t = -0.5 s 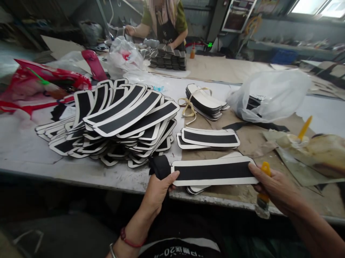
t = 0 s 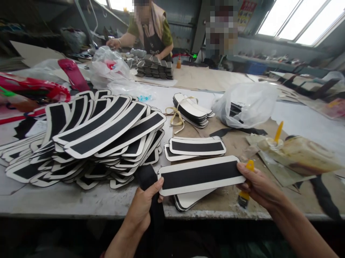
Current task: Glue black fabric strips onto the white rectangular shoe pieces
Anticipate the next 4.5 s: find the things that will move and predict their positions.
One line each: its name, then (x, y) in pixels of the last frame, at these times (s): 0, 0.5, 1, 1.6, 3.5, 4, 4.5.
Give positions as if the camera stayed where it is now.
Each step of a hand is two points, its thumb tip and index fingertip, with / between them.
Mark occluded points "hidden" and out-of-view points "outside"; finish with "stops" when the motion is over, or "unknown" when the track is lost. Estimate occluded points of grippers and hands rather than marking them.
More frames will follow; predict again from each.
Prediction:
yellow-handled glue brush: (246, 188) (245, 176) (255, 177) (263, 195) (274, 157) (282, 166) (290, 169)
bundle of black fabric strips: (148, 179) (148, 171) (146, 174) (143, 178) hidden hidden (160, 180)
white shoe piece with black stripe: (201, 176) (199, 168) (203, 171) (205, 177) (195, 147) stops
white rectangular shoe piece: (197, 197) (197, 197) (197, 197) (197, 197) (197, 197) (197, 197) (196, 187)
left hand: (165, 178)/(162, 183) (166, 168)/(160, 175) (163, 170)/(157, 179) (161, 175)/(156, 186) unknown
right hand: (238, 164)/(243, 176) (233, 159)/(236, 169) (238, 166)/(242, 177) (242, 185)/(255, 200) (273, 159)/(272, 159) (280, 167)/(276, 164) (301, 166)/(288, 165)

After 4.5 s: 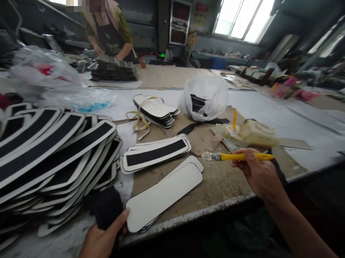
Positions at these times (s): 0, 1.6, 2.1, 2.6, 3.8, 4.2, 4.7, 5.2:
yellow-handled glue brush: (237, 156) (254, 129) (237, 125) (248, 147) (197, 186) (191, 199) (172, 212) (208, 204)
bundle of black fabric strips: (107, 208) hidden hidden (100, 213) (99, 215) (98, 216) (103, 213) (96, 215)
white rectangular shoe piece: (164, 196) hidden hidden (167, 194) (159, 198) (159, 199) (162, 197) (159, 201)
right hand: (244, 152)/(236, 153) (250, 126)/(251, 126) (230, 127)/(230, 126) (253, 140)/(255, 145) (193, 187)/(188, 183) (187, 201)/(179, 195) (172, 210)/(169, 206) (206, 203)/(203, 198)

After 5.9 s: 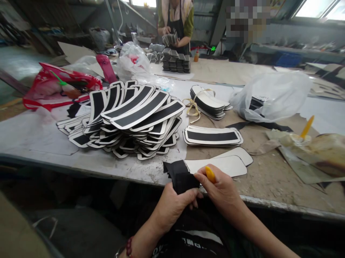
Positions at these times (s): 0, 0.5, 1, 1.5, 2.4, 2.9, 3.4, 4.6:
yellow-handled glue brush: (210, 176) (221, 184) (252, 182) (271, 165) (195, 165) (195, 164) (245, 160) (250, 160)
bundle of black fabric strips: (181, 178) (184, 182) (183, 182) (164, 165) (170, 160) (172, 159) (173, 160) (175, 159)
white rectangular shoe piece: (221, 167) (221, 167) (221, 167) (211, 166) (212, 160) (214, 162) (212, 165) (209, 165)
black fabric strip: (194, 181) (200, 178) (228, 172) (250, 162) (208, 176) (208, 176) (210, 168) (206, 168)
left hand: (201, 189)/(201, 196) (205, 195)/(206, 204) (201, 196)/(201, 208) (183, 167)/(181, 169) (185, 168)/(182, 175) (188, 166)/(185, 171) (190, 167)/(183, 173) (192, 167)/(184, 177)
right hand: (196, 172)/(200, 181) (204, 176)/(212, 186) (248, 160)/(250, 164) (251, 157)/(257, 162) (196, 164)/(195, 167) (193, 166)/(195, 166) (238, 161)/(240, 165) (229, 157)/(232, 157)

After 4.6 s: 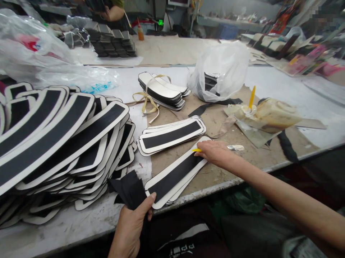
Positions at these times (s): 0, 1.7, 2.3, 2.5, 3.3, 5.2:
yellow-handled glue brush: (216, 149) (235, 190) (213, 122) (206, 114) (208, 178) (278, 127)
bundle of black fabric strips: (130, 191) (114, 216) (109, 173) (117, 179) (145, 188) (130, 186)
white rectangular shoe piece: (178, 173) (188, 188) (170, 132) stops
black fabric strip: (177, 174) (188, 185) (170, 132) stops
white rectangular shoe piece: hidden (184, 178) (184, 178) (184, 178) (191, 174) (183, 175)
left hand: (155, 191)/(148, 209) (138, 217)/(141, 211) (129, 164)/(132, 165) (139, 175)/(138, 177) (162, 193)/(155, 184) (155, 189)/(153, 187)
right hand: (196, 154)/(200, 151) (220, 167)/(229, 174) (196, 115)/(206, 123) (197, 116)/(206, 122) (215, 167)/(205, 169) (293, 120)/(289, 124)

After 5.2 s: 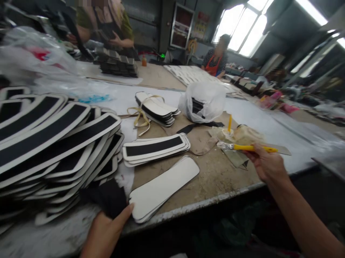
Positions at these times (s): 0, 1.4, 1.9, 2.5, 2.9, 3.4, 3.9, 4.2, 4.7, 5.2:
yellow-handled glue brush: (247, 148) (203, 175) (188, 191) (194, 192) (178, 223) (132, 249) outside outside outside (183, 240)
bundle of black fabric strips: (109, 198) (110, 204) (110, 204) (107, 206) (101, 209) (86, 251) outside outside outside outside
left hand: (135, 202)/(133, 201) (131, 206)/(132, 206) (131, 207)/(132, 202) (130, 209)/(130, 214) (128, 209)/(128, 208) outside/(124, 252) outside (88, 235)/(98, 233) outside/(119, 242) outside
right hand: (255, 143)/(254, 146) (202, 176)/(199, 173) (186, 197)/(178, 194) (193, 198)/(189, 193) (186, 224)/(180, 223) (103, 250)/(120, 242) (119, 251)/(130, 248) outside outside (157, 233)/(165, 239)

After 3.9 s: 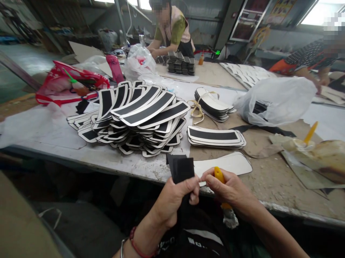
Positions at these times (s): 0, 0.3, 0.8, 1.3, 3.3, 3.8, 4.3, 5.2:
yellow-handled glue brush: (224, 195) (207, 194) (206, 192) (246, 196) (256, 186) (274, 230) (248, 220) (329, 176)
bundle of black fabric strips: (182, 172) (181, 175) (182, 174) (194, 184) (227, 231) (217, 215) (208, 200) (167, 180)
left hand: (199, 177)/(198, 187) (189, 160)/(191, 163) (201, 179)/(201, 174) (211, 202)/(218, 208) outside unknown
right hand: (204, 177)/(203, 183) (191, 201)/(192, 198) (190, 195)/(187, 192) (225, 182)/(224, 193) (239, 185)/(241, 193) (247, 220)/(256, 237) (229, 197)/(232, 209) (294, 160)/(290, 155)

